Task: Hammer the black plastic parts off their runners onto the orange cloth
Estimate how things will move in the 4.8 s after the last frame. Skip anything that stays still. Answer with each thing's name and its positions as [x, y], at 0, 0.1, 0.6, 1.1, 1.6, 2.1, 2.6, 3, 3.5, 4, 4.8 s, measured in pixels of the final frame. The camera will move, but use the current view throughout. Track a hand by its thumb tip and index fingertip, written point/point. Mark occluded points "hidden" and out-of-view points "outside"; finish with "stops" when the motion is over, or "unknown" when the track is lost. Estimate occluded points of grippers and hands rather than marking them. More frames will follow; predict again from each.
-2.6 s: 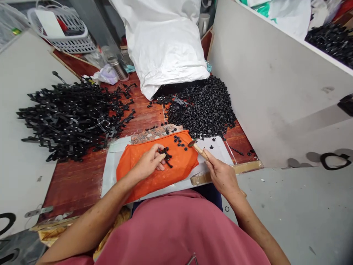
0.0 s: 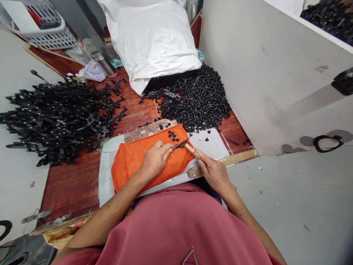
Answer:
small wooden-handled hammer: [193, 152] [193, 151] [193, 151] [194, 151] [197, 149] [191, 151] [195, 148] [191, 147] [200, 149] [198, 152] [199, 152]
black plastic runner: [173, 148] [173, 148] [173, 147] [174, 147] [173, 148] [174, 148] [170, 155] [173, 150] [170, 146] stops
left hand: [171, 149]/[173, 148] [171, 149]/[173, 148] [170, 148]/[173, 147] [171, 149]/[173, 148] [172, 150]/[173, 149] [171, 150]/[174, 147] [167, 158]/[168, 139] [172, 153]/[173, 141] [165, 139]/[166, 141] [169, 138]/[169, 140] [169, 139]/[169, 141]
right hand: [201, 161]/[195, 149] [201, 161]/[195, 148] [200, 161]/[195, 148] [202, 160]/[196, 147] [200, 159]/[196, 144] [198, 161]/[193, 147] [195, 158]/[190, 151] [182, 160]/[182, 158] [201, 160]/[197, 150] stops

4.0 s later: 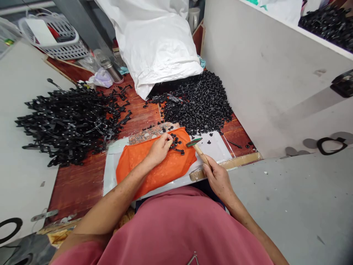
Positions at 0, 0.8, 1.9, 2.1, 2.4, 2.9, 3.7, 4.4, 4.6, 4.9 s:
small wooden-handled hammer: [201, 155] [201, 155] [189, 149] [190, 149] [189, 150] [178, 152] [210, 156] stops
black plastic runner: [175, 146] [175, 147] [175, 149] [175, 149] [175, 149] [167, 151] [161, 153] hidden hidden hidden
black plastic runner: hidden hidden hidden hidden hidden hidden hidden hidden [172, 106] [157, 93]
left hand: [172, 141]/[172, 143] [172, 142]/[172, 143] [171, 142]/[172, 143] [171, 143]/[172, 143] [172, 143]/[172, 143] [165, 147]/[161, 143] [158, 157]/[157, 147] [166, 111]/[170, 108] [172, 109]/[174, 107] [158, 85]/[157, 91]
right hand: [205, 165]/[200, 155] [205, 165]/[200, 155] [196, 157]/[191, 143] [196, 157]/[191, 143] [195, 157]/[190, 144] [176, 164]/[176, 159] [207, 165]/[205, 159] [206, 165]/[203, 161] stops

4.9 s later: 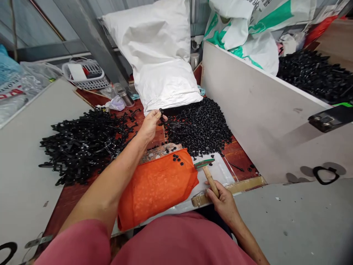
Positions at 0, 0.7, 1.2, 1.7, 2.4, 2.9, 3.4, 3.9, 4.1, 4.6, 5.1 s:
small wooden-handled hammer: [210, 179] [208, 176] [190, 168] [186, 173] [200, 174] [199, 174] [196, 173] [196, 169] [196, 167] [188, 162] [187, 165]
black plastic runner: [162, 119] [162, 173] [174, 171] [175, 174] [163, 167] [170, 164] [172, 165] [171, 165] [172, 164] [172, 165] [170, 170]
left hand: [164, 113]/[162, 118] [164, 160]/[162, 155] [168, 168]/[170, 160] [174, 167]/[176, 165] [163, 159]/[166, 159] [168, 153]/[170, 156] [170, 153]/[169, 154] [169, 153]/[169, 154] [170, 153]/[169, 154] [169, 153]/[168, 154] [169, 170]/[173, 168]
right hand: [207, 189]/[204, 184] [203, 187]/[202, 182] [183, 181]/[184, 179] [178, 186]/[182, 185] [195, 184]/[195, 181] [194, 185]/[193, 181] [196, 183]/[192, 179] [199, 178]/[195, 170] [199, 177]/[194, 167] [193, 174]/[188, 160] [194, 172]/[187, 160]

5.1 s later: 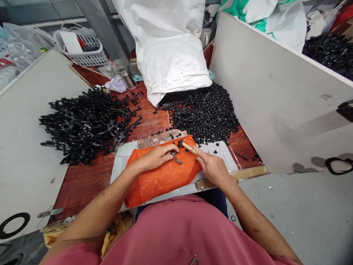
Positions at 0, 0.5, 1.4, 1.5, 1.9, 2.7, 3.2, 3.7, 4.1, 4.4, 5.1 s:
small wooden-handled hammer: [192, 151] [207, 155] [206, 157] [206, 157] [206, 157] [205, 154] [191, 144] [192, 141] [207, 148] [207, 154] [205, 146]
black plastic runner: [175, 155] [171, 149] [174, 144] [175, 145] [175, 146] [175, 145] [175, 145] [176, 144] [174, 139] [177, 139] [177, 141]
left hand: [174, 155]/[178, 153] [165, 155]/[173, 153] [175, 139]/[174, 145] [176, 140]/[173, 146] [176, 141]/[174, 145] [176, 141]/[175, 146] [176, 141]/[174, 145] [175, 143]/[178, 140] [175, 140]/[174, 144] [176, 140]/[174, 144] [177, 142]/[176, 145]
right hand: [199, 158]/[193, 146] [212, 164]/[208, 151] [211, 166]/[207, 155] [211, 166]/[207, 155] [211, 166]/[207, 155] [210, 163]/[206, 151] [198, 151]/[194, 138] [197, 148]/[192, 137] [210, 155]/[207, 143] [212, 161]/[208, 150] [209, 154]/[205, 141]

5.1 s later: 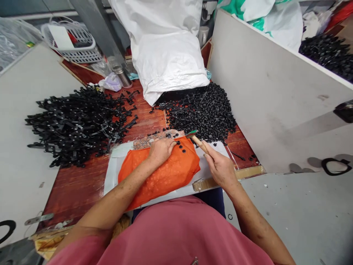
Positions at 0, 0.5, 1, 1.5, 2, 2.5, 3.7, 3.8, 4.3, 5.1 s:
small wooden-handled hammer: [203, 147] [190, 146] [191, 145] [209, 157] [208, 160] [207, 161] [208, 160] [208, 160] [208, 161] [203, 152]
black plastic runner: [174, 141] [174, 142] [166, 149] hidden hidden hidden hidden hidden hidden hidden
black plastic runner: hidden hidden hidden hidden hidden [181, 107] [176, 145] stops
left hand: [175, 143]/[173, 146] [175, 142]/[173, 146] [163, 149]/[172, 153] [102, 107]/[109, 108] [180, 113]/[184, 108] [183, 108]/[178, 111] [176, 147]/[177, 148] stops
right hand: [207, 155]/[202, 142] [197, 152]/[192, 140] [196, 150]/[190, 140] [215, 166]/[210, 154] [214, 168]/[209, 157] [213, 169]/[209, 158] [213, 169]/[209, 158] [213, 169]/[209, 158] [212, 169]/[209, 158] [210, 161]/[205, 147]

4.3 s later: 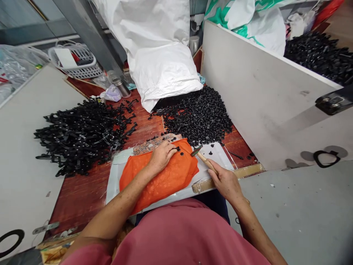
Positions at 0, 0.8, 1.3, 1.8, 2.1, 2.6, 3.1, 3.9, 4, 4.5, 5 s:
small wooden-handled hammer: [206, 162] [200, 152] [191, 151] [190, 151] [190, 151] [189, 147] [206, 165] [202, 169] [202, 169] [202, 169] [194, 159]
black plastic runner: [175, 148] [175, 148] [176, 150] [175, 150] [172, 151] [166, 155] [175, 151] [179, 153] [179, 153] [179, 154] [178, 158]
left hand: [176, 149]/[177, 151] [177, 150]/[178, 151] [176, 151]/[176, 153] [174, 149]/[175, 154] [167, 147]/[175, 145] [168, 156]/[168, 158] [171, 152]/[175, 150] [178, 151]/[176, 157] stops
right hand: [211, 170]/[207, 159] [207, 161]/[201, 148] [198, 157]/[193, 146] [198, 157]/[193, 146] [196, 156]/[190, 146] [197, 153]/[191, 143] [212, 174]/[206, 161] [208, 177]/[202, 165] [208, 177]/[202, 165] [208, 176]/[202, 165] [203, 166]/[197, 153]

